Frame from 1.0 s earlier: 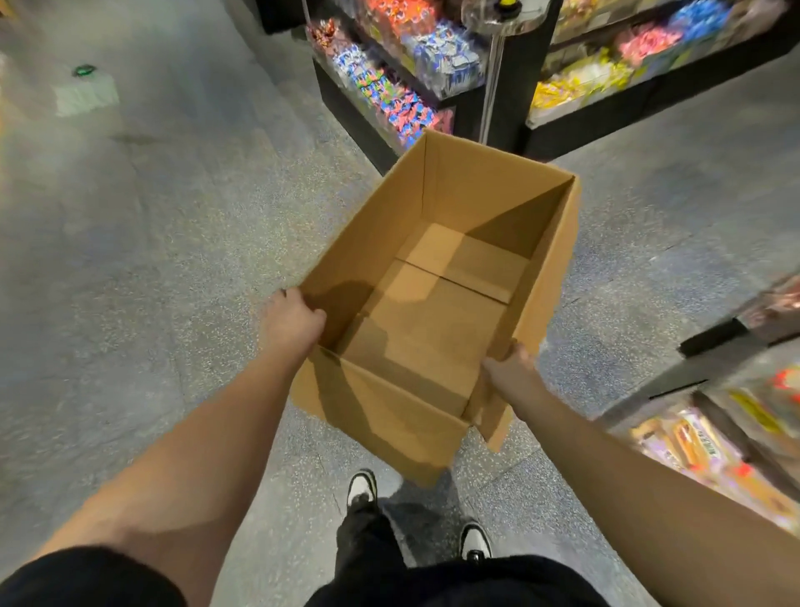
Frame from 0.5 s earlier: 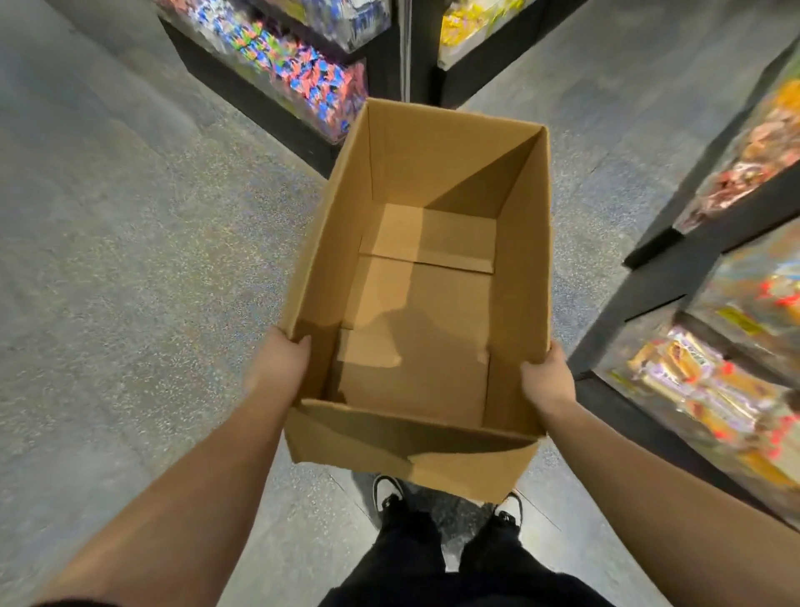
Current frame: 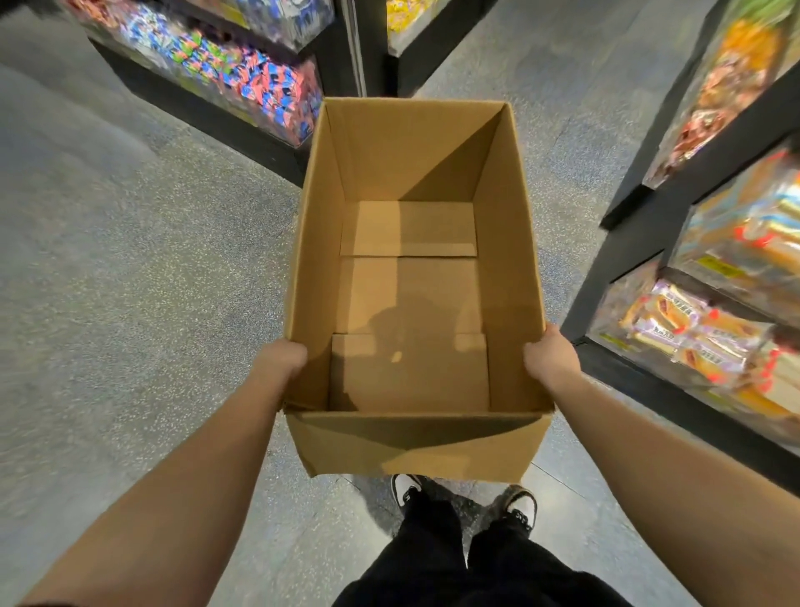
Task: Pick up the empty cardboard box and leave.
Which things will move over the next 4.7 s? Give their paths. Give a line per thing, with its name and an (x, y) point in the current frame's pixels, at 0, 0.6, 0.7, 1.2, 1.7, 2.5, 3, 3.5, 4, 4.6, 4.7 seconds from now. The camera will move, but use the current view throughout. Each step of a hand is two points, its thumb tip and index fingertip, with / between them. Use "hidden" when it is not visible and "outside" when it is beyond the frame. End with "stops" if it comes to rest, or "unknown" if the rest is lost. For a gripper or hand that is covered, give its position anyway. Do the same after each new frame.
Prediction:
empty brown cardboard box: (415, 290) (456, 317) (485, 324) (764, 492) outside outside outside outside outside outside outside
left hand: (301, 348)/(294, 358) (340, 366)/(323, 382) (359, 373)/(338, 389) (548, 514)/(503, 501) outside outside outside outside outside outside outside
right hand: (538, 345)/(536, 330) (591, 375)/(584, 356) (624, 394)/(615, 372) outside outside outside unknown

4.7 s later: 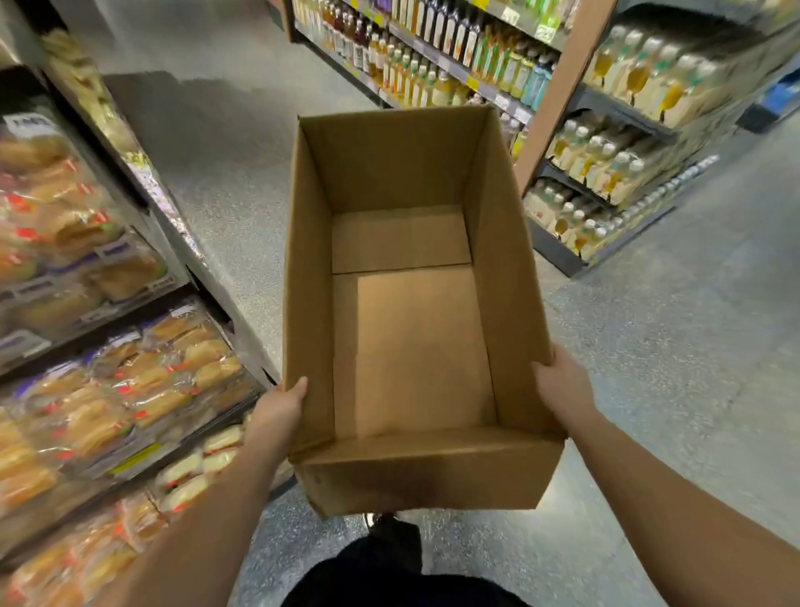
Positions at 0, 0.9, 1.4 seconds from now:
empty brown cardboard box: (410, 313) (356, 311) (342, 332)
left hand: (303, 372)/(300, 391) (311, 372)/(305, 388) (312, 390)/(307, 403)
right hand: (535, 361)/(530, 352) (433, 319)/(431, 314) (407, 333)/(407, 329)

